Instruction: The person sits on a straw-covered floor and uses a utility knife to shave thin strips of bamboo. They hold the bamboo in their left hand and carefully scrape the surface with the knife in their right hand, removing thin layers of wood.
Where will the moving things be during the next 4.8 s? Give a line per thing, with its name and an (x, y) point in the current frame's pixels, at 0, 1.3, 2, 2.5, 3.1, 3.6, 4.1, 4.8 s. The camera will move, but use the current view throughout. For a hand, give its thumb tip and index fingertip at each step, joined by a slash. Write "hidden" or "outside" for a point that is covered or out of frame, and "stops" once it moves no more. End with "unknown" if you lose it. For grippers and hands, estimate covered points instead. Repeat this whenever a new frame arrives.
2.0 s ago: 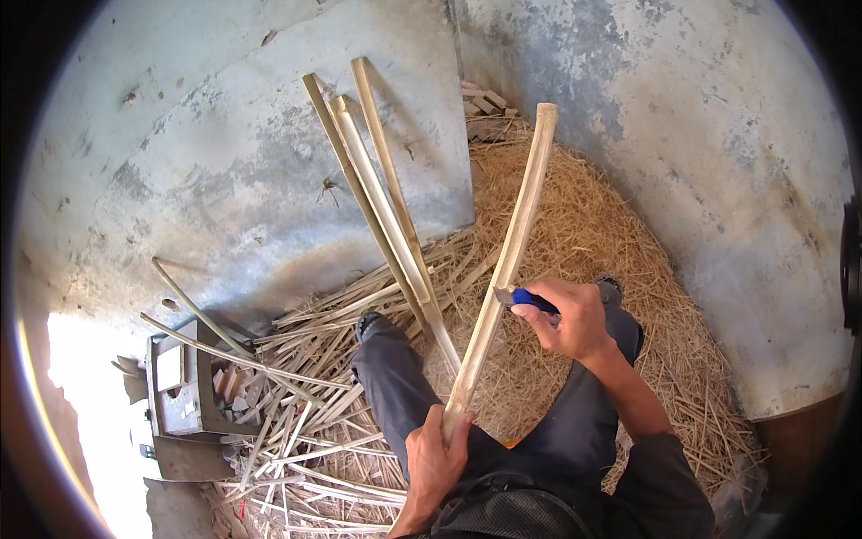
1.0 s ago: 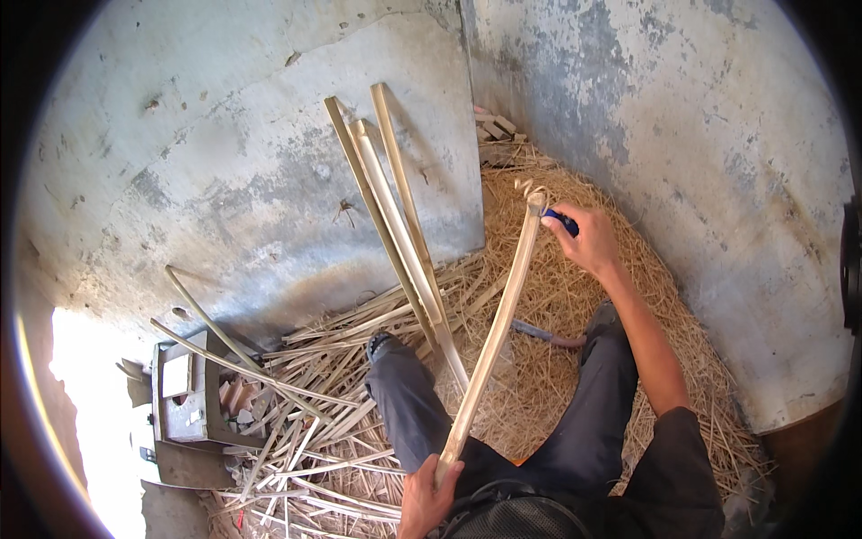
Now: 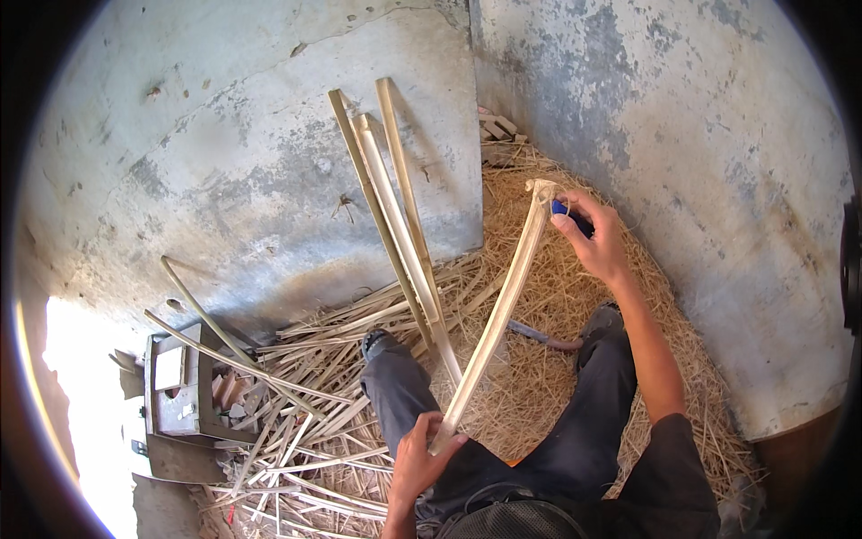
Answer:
long split bamboo strip: (500, 321) (490, 339) (488, 352) (480, 362) (468, 329) (507, 306) (511, 309) (518, 312)
blue utility knife: (571, 214) (585, 251) (566, 229) (580, 239) (560, 278) (509, 368) (525, 346) (517, 369)
left hand: (463, 432)/(445, 421) (466, 413)/(455, 424) (464, 420)/(453, 422) (446, 434)/(432, 436) (441, 414)/(440, 434) (464, 401)/(470, 421) (468, 407)/(473, 424) (470, 407)/(474, 432)
right hand: (553, 217)/(555, 202) (554, 257)/(558, 250) (560, 235)/(562, 220) (565, 248)/(565, 252) (553, 292)/(546, 292) (499, 380)/(510, 358) (519, 352)/(530, 334) (510, 380)/(517, 360)

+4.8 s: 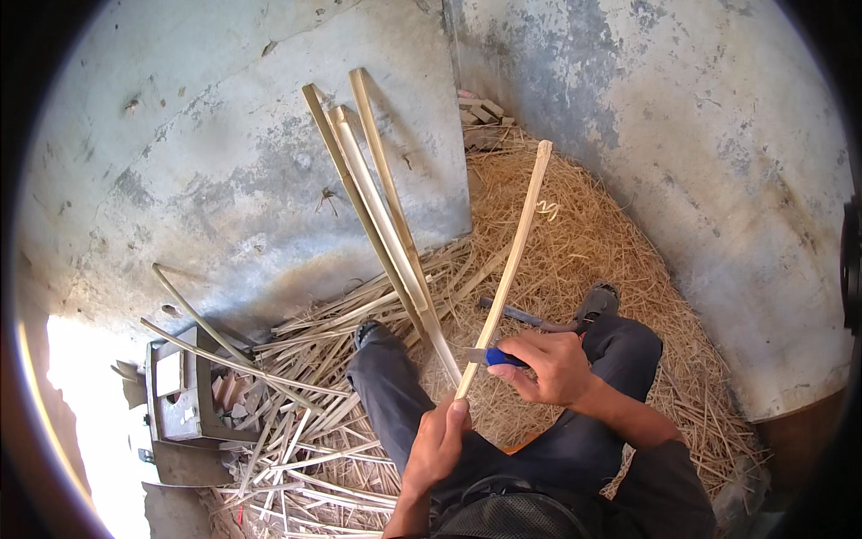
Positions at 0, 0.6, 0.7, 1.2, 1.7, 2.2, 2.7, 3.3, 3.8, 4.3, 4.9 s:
long split bamboo strip: (501, 299) (516, 341) (511, 345) (475, 326) (494, 309) (509, 313) (503, 306) (502, 298) (510, 329) (504, 362) (476, 316)
blue utility knife: (501, 358) (588, 239) (618, 221) (561, 306) (510, 355) (559, 288) (524, 346) (506, 354) (567, 252) (615, 177) (558, 242)
left hand: (455, 398)/(463, 423) (462, 430)/(467, 447) (456, 436)/(461, 457) (452, 412)/(439, 421) (467, 405)/(455, 415) (464, 415)/(469, 438) (455, 407)/(461, 437) (457, 402)/(465, 431) (457, 430)/(465, 454) (446, 451)/(456, 476) (432, 395)/(445, 434)
right hand: (494, 370)/(501, 349) (572, 238)/(577, 239) (597, 215)/(597, 220) (553, 318)/(566, 303) (500, 367)/(508, 345) (540, 297)/(547, 282) (514, 357)/(522, 335) (495, 368)/(507, 347) (552, 257)/(559, 244) (594, 177)/(597, 182) (533, 248)/(514, 231)

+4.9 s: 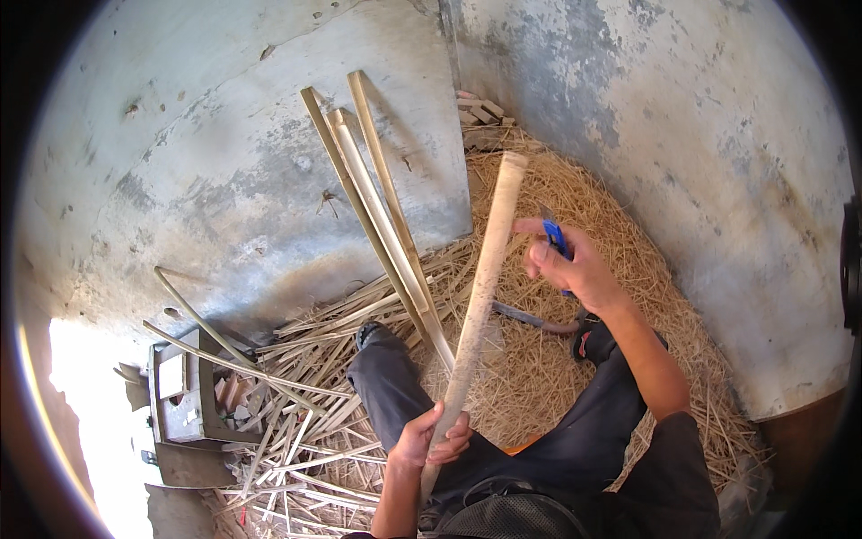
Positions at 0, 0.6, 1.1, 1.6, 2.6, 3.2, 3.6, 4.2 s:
long split bamboo strip: (477, 317) (512, 315) (476, 293) (494, 266) (516, 291) (499, 297) (484, 292) (485, 282)
blue utility knife: (558, 243) (571, 236) (561, 236) (490, 369) (576, 229) (546, 294) (541, 309) (528, 329)
left hand: (433, 396)/(445, 435) (452, 414)/(483, 407) (432, 409)/(453, 413) (450, 393)/(450, 397) (460, 426)/(452, 436) (440, 409)/(457, 442) (432, 404)/(448, 440) (431, 399)/(451, 435)
right hand: (532, 249)/(514, 231) (537, 240)/(527, 230) (561, 244)/(538, 238) (483, 384)/(489, 357) (558, 238)/(561, 228) (538, 299)/(540, 287) (530, 321)/(537, 306) (516, 345)/(516, 326)

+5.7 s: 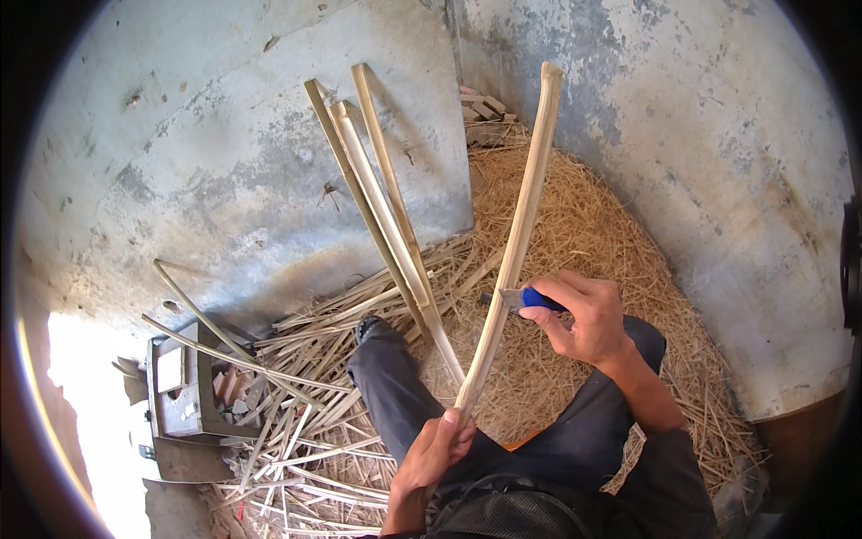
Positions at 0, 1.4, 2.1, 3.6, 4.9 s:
long split bamboo strip: (509, 276) (524, 293) (512, 274) (512, 317) (527, 304)
blue utility knife: (536, 299) (558, 286) (504, 363) (589, 242) (574, 282)
left hand: (449, 405)/(461, 442) (483, 390)/(491, 386) (481, 379)/(469, 368) (453, 424)/(468, 435) (486, 403)/(491, 410)
right hand: (522, 313)/(533, 289) (525, 296)/(521, 279) (496, 378)/(504, 352) (575, 243)/(572, 236) (537, 287)/(534, 285)

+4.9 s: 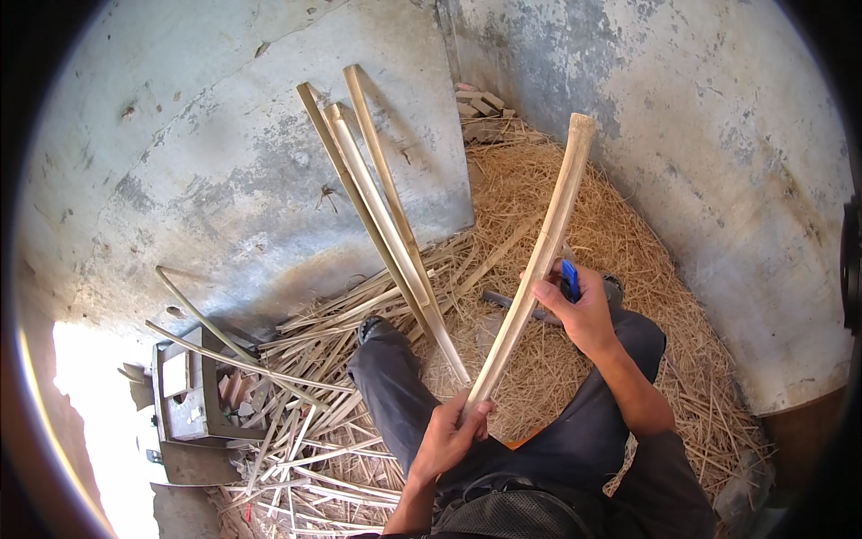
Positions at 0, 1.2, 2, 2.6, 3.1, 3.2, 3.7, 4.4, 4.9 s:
long split bamboo strip: (524, 303) (526, 308) (512, 345) (271, 286) (216, 375) (209, 337) (410, 261) (496, 298) (529, 303)
blue utility knife: (571, 280) (536, 347) (597, 259) (578, 280) (572, 288) (564, 291) (598, 258) (627, 247) (641, 237)
left hand: (485, 403)/(490, 410) (497, 376)/(489, 365) (482, 408)/(474, 411) (260, 369)/(269, 367) (90, 447)/(91, 428) (98, 457)/(99, 434) (226, 351)/(253, 331) (466, 358)/(464, 333) (453, 390)/(430, 362)
right hand: (533, 286)/(530, 284) (520, 361)/(536, 338) (577, 258)/(587, 242) (565, 295)/(573, 274) (560, 303)/(566, 285) (549, 304)/(549, 283) (608, 245)/(570, 203) (637, 210)/(618, 211) (654, 199)/(630, 199)

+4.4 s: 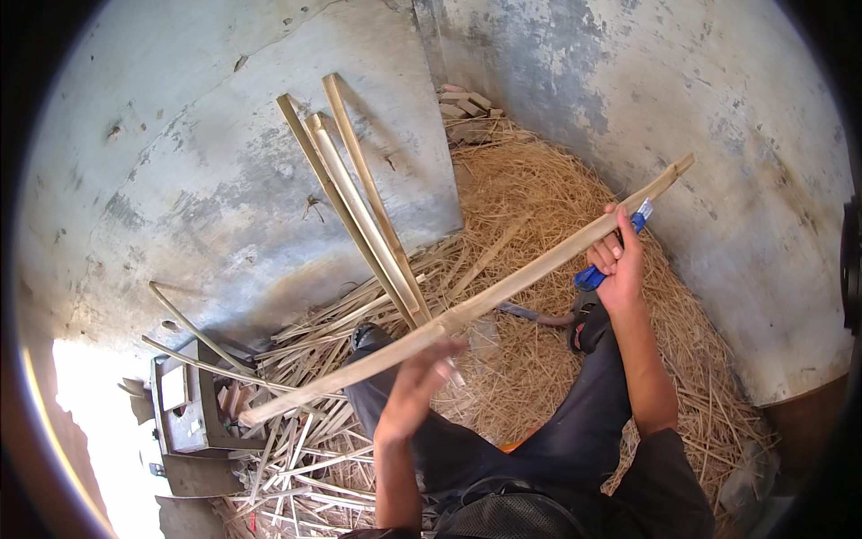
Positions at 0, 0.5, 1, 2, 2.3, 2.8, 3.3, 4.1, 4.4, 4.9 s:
long split bamboo strip: (482, 303) (514, 309) (523, 260) (514, 256) (513, 255) (511, 254) (512, 258) (499, 258) stops
blue utility knife: (616, 247) (629, 237) (588, 299) (505, 358) (517, 344) (547, 328) (519, 336) (502, 341) stops
left hand: (452, 366)/(450, 341) (441, 398)/(418, 371) (452, 381)/(469, 394) (472, 387)/(464, 374) (473, 388)/(465, 378) (475, 392)/(479, 389) (470, 395)/(468, 392) (463, 399)/(462, 400) stops
right hand: (624, 209)/(605, 210) (641, 197)/(617, 198) (597, 297)/(580, 279) (495, 372)/(509, 345) (501, 360)/(517, 331) (523, 348)/(536, 315) (504, 353)/(520, 324) (489, 355)/(504, 329) stops

